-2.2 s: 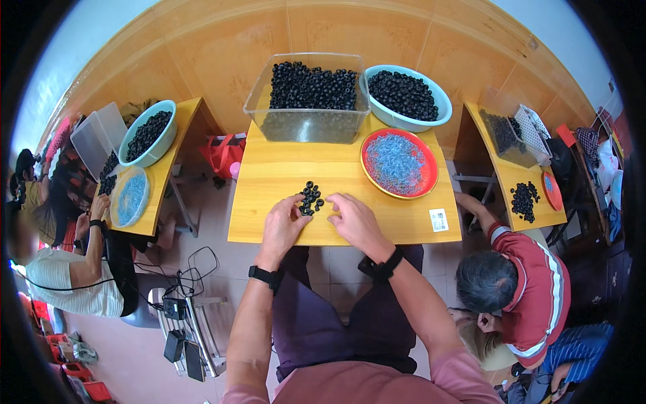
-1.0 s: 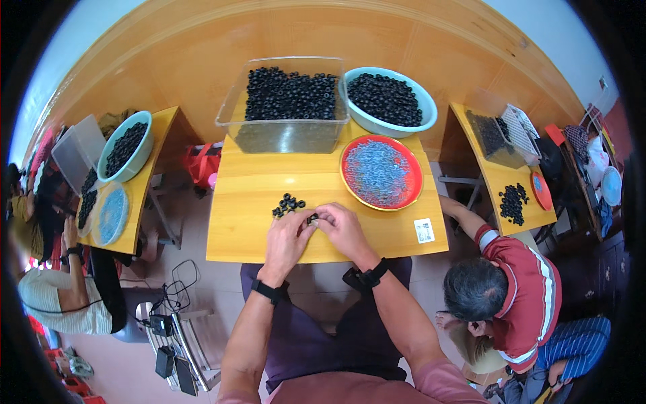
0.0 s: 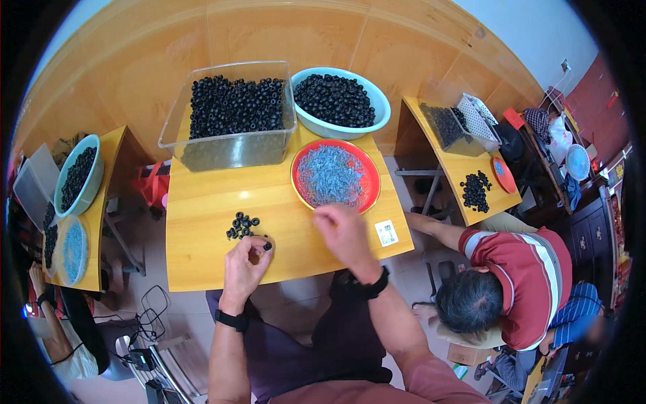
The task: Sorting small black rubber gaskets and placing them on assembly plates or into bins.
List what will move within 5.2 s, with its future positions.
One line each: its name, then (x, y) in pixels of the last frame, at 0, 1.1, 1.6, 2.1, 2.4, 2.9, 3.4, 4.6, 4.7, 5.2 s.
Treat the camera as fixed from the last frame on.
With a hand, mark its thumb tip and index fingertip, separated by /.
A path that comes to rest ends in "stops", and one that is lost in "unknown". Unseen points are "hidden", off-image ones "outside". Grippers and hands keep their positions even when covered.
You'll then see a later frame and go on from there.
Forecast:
black rubber ring: (268, 245) (270, 243) (271, 243) (269, 243) (269, 243) (270, 243) (270, 244) (278, 250) (260, 237) (259, 235)
left hand: (269, 250)/(263, 243) (271, 248)/(265, 243) (272, 247)/(266, 243) (271, 248)/(265, 243) (271, 248)/(264, 242) (270, 247)/(266, 241) (271, 249)/(266, 241) (277, 254)/(275, 244) (262, 242)/(257, 236) (260, 239)/(254, 232)
right hand: (319, 217)/(318, 211) (349, 189)/(345, 186) (329, 199)/(326, 198) (331, 193)/(331, 187) (319, 206)/(319, 202) (281, 242)/(278, 235) (282, 243)/(281, 238) (282, 246)/(284, 245) (283, 238)/(286, 236) (274, 239)/(278, 231)

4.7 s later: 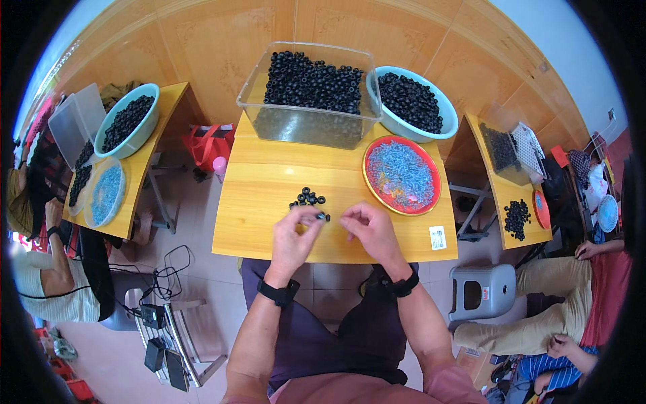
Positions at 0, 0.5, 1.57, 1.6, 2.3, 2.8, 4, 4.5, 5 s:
black rubber ring: (320, 215) (318, 213) (329, 222) (329, 223) (323, 219) (330, 223) (331, 230) hidden hidden
left hand: (320, 221)/(317, 214) (318, 218)/(313, 210) (329, 228)/(326, 218) (329, 228)/(325, 218) (323, 224)/(321, 220) (331, 230)/(324, 217) (340, 240)/(330, 229) (296, 204)/(300, 208) (299, 200)/(298, 200)
right hand: (342, 221)/(345, 219) (332, 221)/(336, 214) (341, 220)/(338, 216) (340, 220)/(338, 216) (331, 216)/(328, 213) (335, 220)/(335, 214) (333, 232)/(335, 228) (425, 130)/(429, 115) (330, 203)/(328, 194)

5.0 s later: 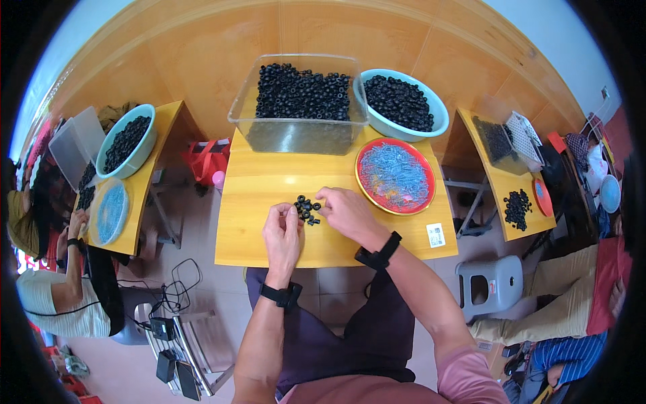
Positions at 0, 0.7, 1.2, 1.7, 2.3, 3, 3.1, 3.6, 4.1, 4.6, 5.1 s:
black rubber ring: (317, 206) (321, 227) (322, 226) (324, 226) (328, 230) (328, 230) (328, 230) (327, 226) (301, 214) (322, 224) (324, 226)
small black plug: hidden hidden hidden hidden hidden hidden hidden hidden (317, 220) (331, 221) (332, 221)
left hand: (294, 208)/(293, 208) (319, 232)/(317, 223) (322, 231)/(319, 226) (325, 232)/(320, 226) (328, 235)/(323, 228) (327, 236)/(325, 227) (327, 236)/(325, 226) (325, 231)/(322, 222) (304, 216)/(297, 212) (322, 229)/(317, 224) (324, 231)/(320, 224)
right hand: (325, 208)/(323, 200) (346, 211)/(346, 210) (381, 188)/(378, 187) (373, 197)/(369, 193) (338, 230)/(340, 226) (337, 232)/(337, 229) (336, 232)/(335, 229) (332, 222)/(334, 220) (324, 223)/(325, 218) (335, 223)/(334, 217) (334, 229)/(331, 222)

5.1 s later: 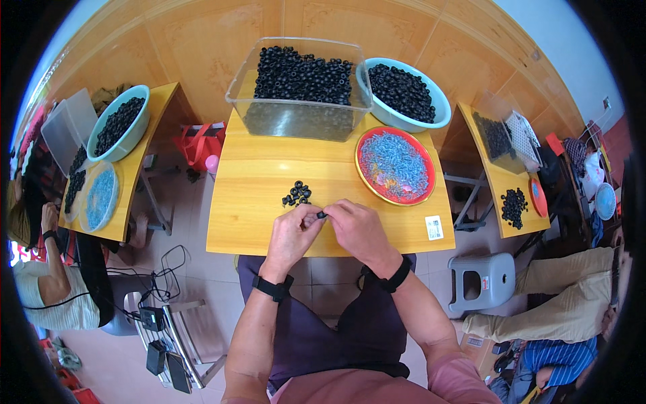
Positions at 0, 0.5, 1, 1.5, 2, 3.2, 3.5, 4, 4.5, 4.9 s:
black rubber ring: (321, 214) (322, 213) (324, 216) (323, 215) (320, 214) (329, 223) (326, 228) (332, 226) hidden hidden
left hand: (322, 219)/(318, 212) (323, 219)/(318, 211) (325, 221)/(320, 212) (324, 222)/(320, 216) (321, 218)/(319, 214) (336, 231)/(325, 220) (333, 234)/(321, 228) (336, 232)/(326, 221) (255, 190)/(269, 202) (272, 190)/(281, 199)
right hand: (332, 218)/(329, 211) (337, 213)/(334, 206) (335, 215)/(332, 211) (331, 213)/(330, 208) (329, 218)/(325, 210) (333, 222)/(333, 220) (329, 223)/(330, 223) (335, 219)/(335, 217) (376, 155)/(373, 153) (321, 197)/(316, 193)

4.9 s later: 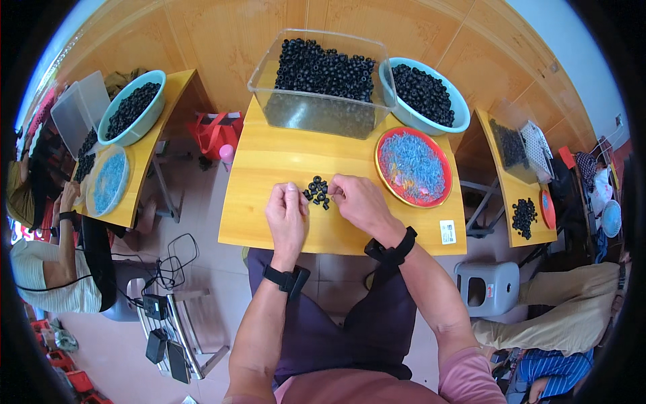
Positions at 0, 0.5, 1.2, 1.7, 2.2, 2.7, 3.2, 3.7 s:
black rubber ring: hidden (340, 193) (339, 208) stops
left hand: (290, 183)/(299, 193) (329, 200)/(325, 203) (337, 214)/(333, 205) stops
right hand: (339, 193)/(334, 188) (344, 195)/(340, 189) (347, 210)/(345, 203) (356, 207)/(355, 201) (409, 181)/(404, 177) (413, 186)/(405, 182) (415, 188)/(409, 181) (402, 186)/(400, 183)

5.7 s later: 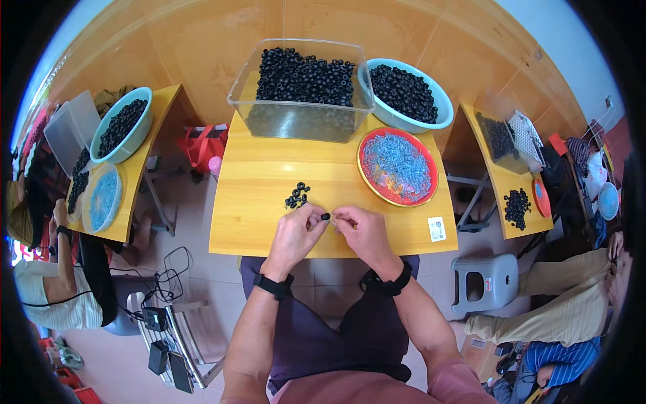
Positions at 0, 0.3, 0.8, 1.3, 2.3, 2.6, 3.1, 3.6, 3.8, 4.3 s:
black rubber ring: (325, 216) (327, 216) (327, 218) (323, 217) (301, 202) (305, 203) (322, 214) stops
left hand: (324, 221)/(320, 213) (326, 222)/(323, 212) (327, 222)/(325, 213) (328, 220)/(324, 213) (305, 204)/(299, 200) (307, 206)/(301, 201) (323, 219)/(317, 213) stops
right hand: (335, 219)/(336, 214) (334, 216)/(335, 210) (331, 218)/(335, 215) (326, 216)/(337, 216) (317, 190)/(315, 186) (328, 197)/(327, 192) (336, 206)/(337, 203) (334, 216)/(333, 209) stops

